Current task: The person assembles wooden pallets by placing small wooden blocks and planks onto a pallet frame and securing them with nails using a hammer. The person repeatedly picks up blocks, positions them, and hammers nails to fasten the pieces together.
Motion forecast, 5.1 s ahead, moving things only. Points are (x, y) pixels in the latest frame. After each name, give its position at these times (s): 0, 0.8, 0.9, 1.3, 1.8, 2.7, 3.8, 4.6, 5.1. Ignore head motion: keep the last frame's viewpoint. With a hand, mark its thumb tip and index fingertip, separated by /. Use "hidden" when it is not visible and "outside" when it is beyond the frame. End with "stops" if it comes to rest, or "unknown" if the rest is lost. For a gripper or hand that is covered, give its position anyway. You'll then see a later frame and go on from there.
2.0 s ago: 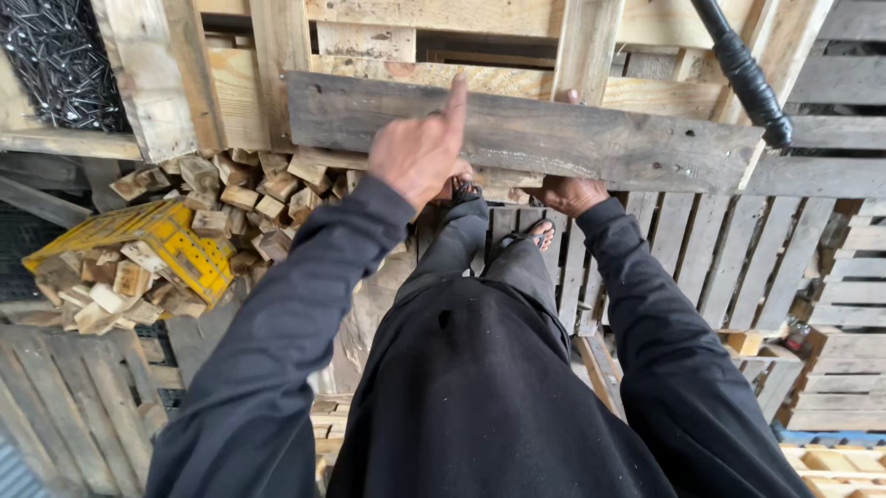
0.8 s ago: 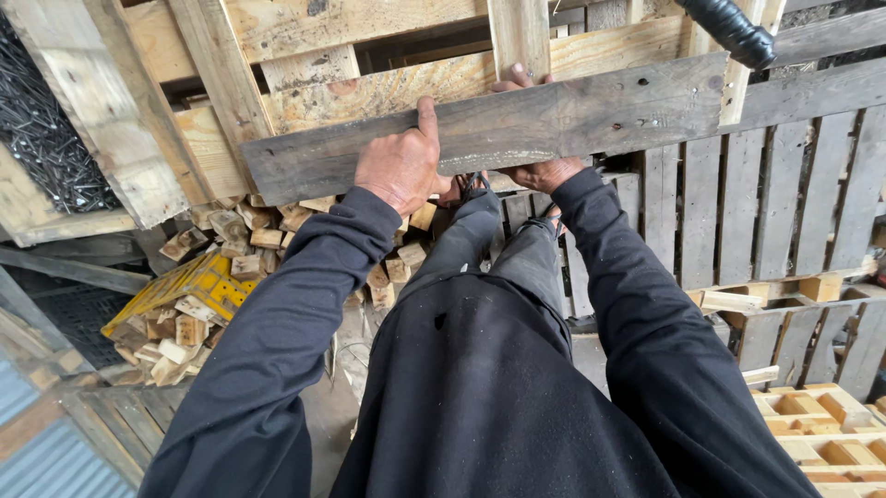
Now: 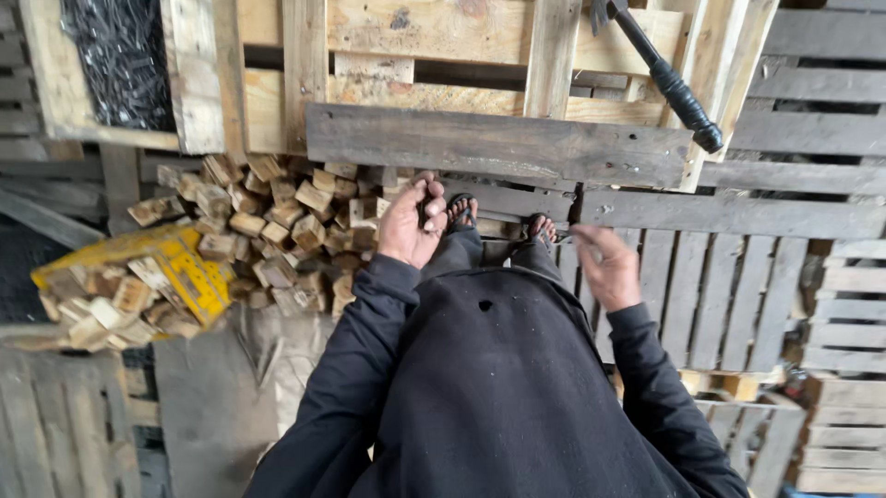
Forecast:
claw hammer with black handle: (656, 66) (650, 47) (663, 32) (611, 234) (552, 220) (636, 316) (643, 304) (577, 230) (555, 202)
handful of nails: (424, 210) (484, 260) (477, 242) (476, 133) (490, 136) (461, 88) (455, 78) (431, 209) (436, 155)
left hand: (421, 183)/(430, 177) (465, 235)/(474, 224) (469, 213)/(477, 212) (514, 144)/(514, 133) (523, 157)/(525, 148) (464, 75)/(458, 65) (456, 65)/(454, 61) (403, 175)/(415, 189) (463, 146)/(455, 134)
right hand: (579, 240)/(579, 221) (667, 87)/(691, 76) (683, 70)/(697, 68) (606, 286)/(607, 280) (566, 282)/(580, 278) (658, 336)/(639, 285) (631, 288)/(624, 254) (547, 286)/(546, 277) (559, 251)/(565, 254)

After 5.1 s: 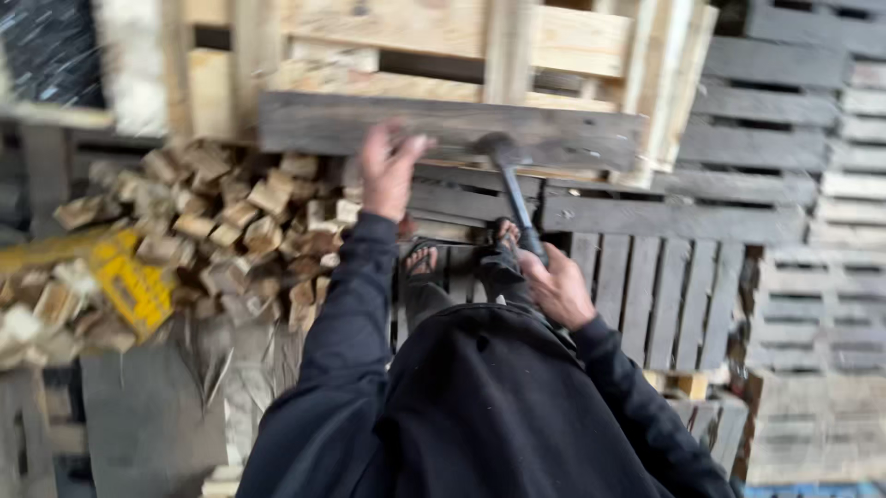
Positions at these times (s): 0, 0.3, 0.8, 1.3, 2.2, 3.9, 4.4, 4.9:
grey wooden plank with blocks: (454, 131) (454, 131) (454, 131) (454, 131) (454, 131) (454, 131) (446, 107) (405, 107)
claw hammer with black handle: (516, 201) (510, 205) (465, 174) (468, 147) (465, 175) outside (406, 0) (406, 0)
handful of nails: (388, 154) (391, 119) (396, 118) (328, 66) (332, 67) hidden hidden hidden
left hand: (419, 144)/(410, 131) (432, 119)/(430, 109) (431, 123)/(432, 115) (326, 44)/(322, 45) (332, 55)/(334, 53) (290, 101)/(279, 121) (307, 90)/(287, 76) (311, 111)/(283, 38)
right hand: (522, 258)/(527, 261) (515, 251)/(525, 258) (492, 232)/(504, 237) (523, 203)/(527, 199) (492, 213)/(504, 222) (529, 21)/outside (355, 158)/(375, 127) (331, 132)/(332, 124)

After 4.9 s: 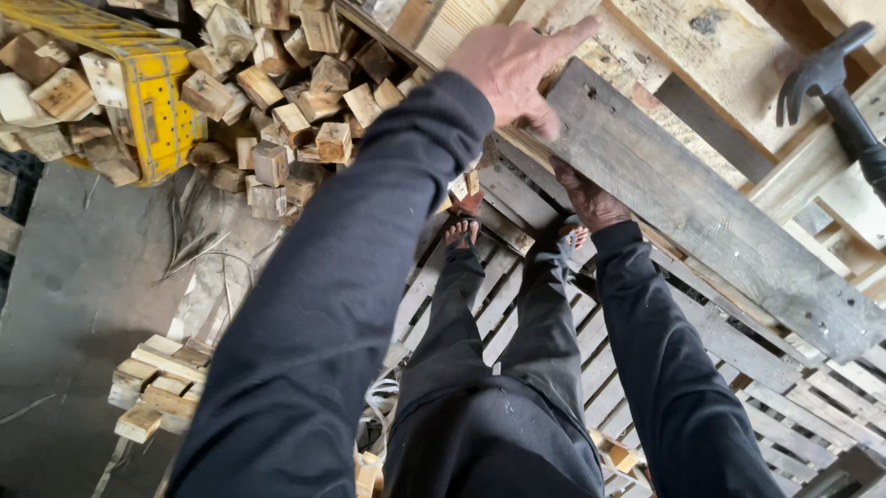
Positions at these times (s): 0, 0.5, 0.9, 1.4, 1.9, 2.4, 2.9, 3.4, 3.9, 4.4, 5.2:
grey wooden plank with blocks: (706, 221) (699, 229) (691, 220) (692, 222) (724, 218) stops
claw hammer with black handle: (850, 125) (850, 125) (850, 125) (850, 125) (850, 125) (857, 113) (656, 200) (630, 212) stops
handful of nails: hidden hidden hidden (508, 105) (503, 99) (499, 93) (487, 124) (476, 152) (497, 179) (519, 166) (501, 96)
left hand: (551, 126)/(579, 19) (500, 133)/(572, 37) (539, 147)/(553, 32) (533, 111)/(523, 98) (530, 108)/(497, 92) (527, 98)/(502, 101) (534, 87)/(486, 86) (455, 117)/(475, 112) (487, 135)/(506, 125) (509, 129)/(506, 133) (556, 81)/(545, 85)
right hand: (548, 158)/(547, 143) (540, 164)/(539, 145) (548, 155)/(550, 131) (539, 161)/(544, 139) (543, 206)/(562, 214) (826, 155)/(872, 118) (653, 249)/(650, 250) (617, 244)/(625, 249) (616, 247)/(619, 254) (617, 249)/(612, 251) (621, 249)/(611, 257)

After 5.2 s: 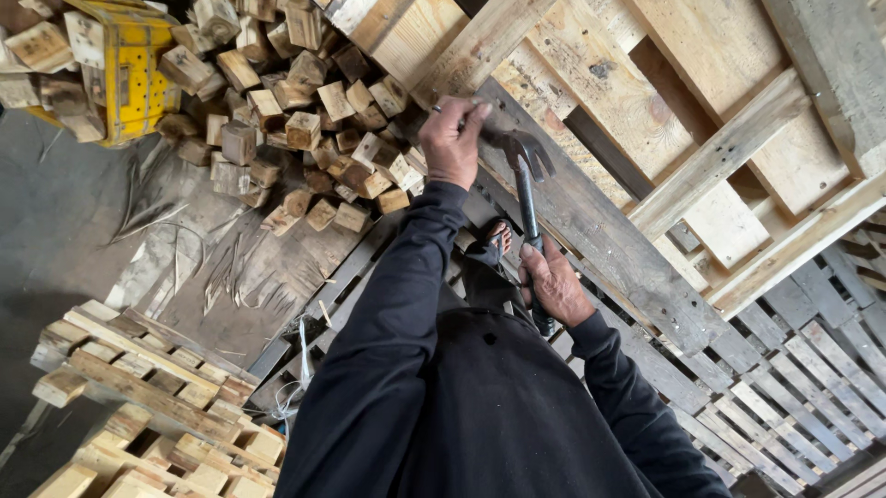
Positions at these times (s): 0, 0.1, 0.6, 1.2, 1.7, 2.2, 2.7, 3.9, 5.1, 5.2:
claw hammer with black handle: (527, 208) (527, 208) (529, 179) (544, 178) (545, 208) (543, 205) (559, 185) (777, 285) (557, 241) (559, 246)
handful of nails: (443, 111) (443, 108) (454, 105) (450, 102) (467, 96) (448, 96) hidden hidden (448, 162) (446, 159)
left hand: (485, 105)/(478, 107) (491, 108)/(483, 106) (493, 108)/(488, 104) (494, 105)/(484, 108) (494, 105)/(480, 96) (467, 100)/(461, 88) (428, 65)/(432, 77) (403, 81)/(409, 87) (442, 137)/(451, 141) (442, 135)/(455, 138)
right hand: (527, 246)/(525, 255) (527, 245)/(524, 253) (539, 225)/(546, 237) (541, 224)/(545, 231) (549, 241)/(551, 257) (546, 235)/(552, 249) (572, 236)/(570, 245) (693, 257)/(692, 200) (539, 281)/(546, 285) (538, 286)/(541, 289)

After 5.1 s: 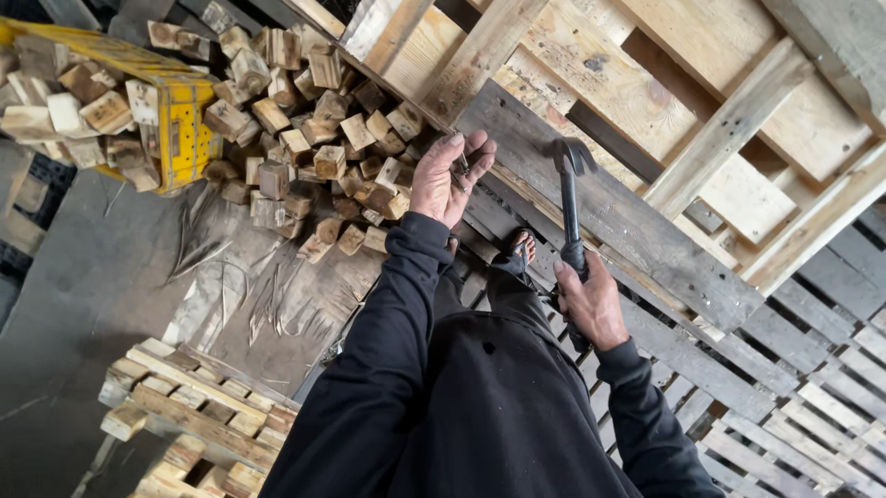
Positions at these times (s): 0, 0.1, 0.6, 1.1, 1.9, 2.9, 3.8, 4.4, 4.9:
grey wooden plank with blocks: (609, 210) (609, 210) (609, 210) (609, 210) (609, 210) (609, 210) (609, 210) (582, 160) (504, 94)
claw hammer with black handle: (570, 219) (572, 220) (564, 227) (589, 236) (782, 215) (806, 308) (694, 139) (705, 125) hidden
handful of nails: (461, 162) (460, 160) (489, 137) (477, 131) hidden (486, 71) hidden hidden hidden
left hand: (453, 140)/(463, 142) (454, 137)/(466, 139) (509, 136)/(507, 128) (511, 145)/(513, 138) (513, 56)/(486, 71) (508, 58)/(491, 80) (485, 65)/(468, 82) (407, 209)/(421, 219) (412, 237)/(420, 237)
right hand: (561, 267)/(569, 272) (560, 271)/(564, 276) (552, 272)/(555, 283) (581, 267)/(556, 279) (599, 300)/(599, 287) (727, 344)/(714, 245) (711, 185)/(740, 180) (642, 204)/(636, 197) (502, 199)/(506, 181)

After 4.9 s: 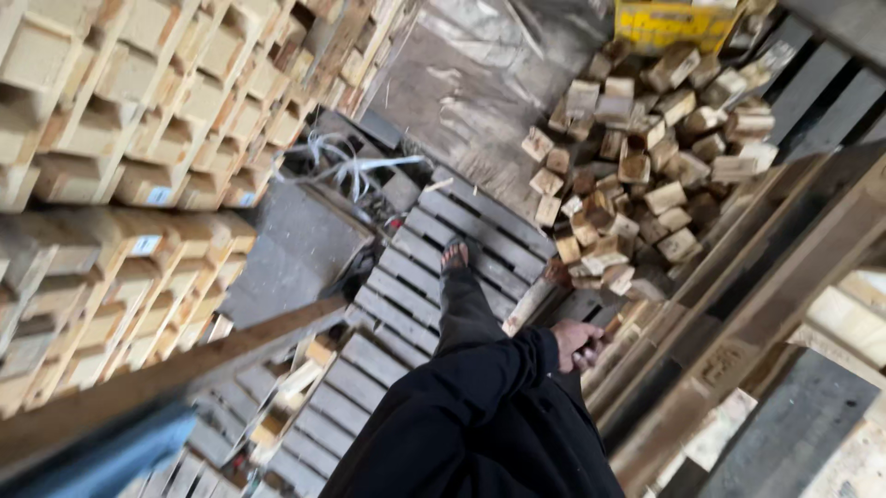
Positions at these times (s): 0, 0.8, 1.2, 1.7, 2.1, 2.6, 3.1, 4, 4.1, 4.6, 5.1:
grey wooden plank with blocks: (789, 443) (436, 156) (428, 92) (394, 34) (369, 28) (367, 44) (377, 51) stops
handful of nails: hidden hidden hidden hidden hidden hidden hidden hidden hidden (420, 217) (787, 318)
left hand: (615, 329)/(619, 341) (288, 85)/(313, 126) (320, 131)/(334, 160) (327, 78)/(325, 86) (327, 84)/(300, 83) (311, 95)/(288, 99) (336, 89)/(342, 90) (133, 2)/(135, 18) (159, 27)/(160, 46) (451, 194)/(448, 195) (828, 279)/(814, 302)
right hand: (659, 421)/(668, 419) (468, 165)/(460, 156) (445, 56)/(438, 41) outside outside (353, 18)/(347, 6) (368, 26)/(363, 21) (430, 197)/(431, 195) (427, 209)/(428, 207) (453, 227)/(450, 221) (647, 329)/(637, 311)

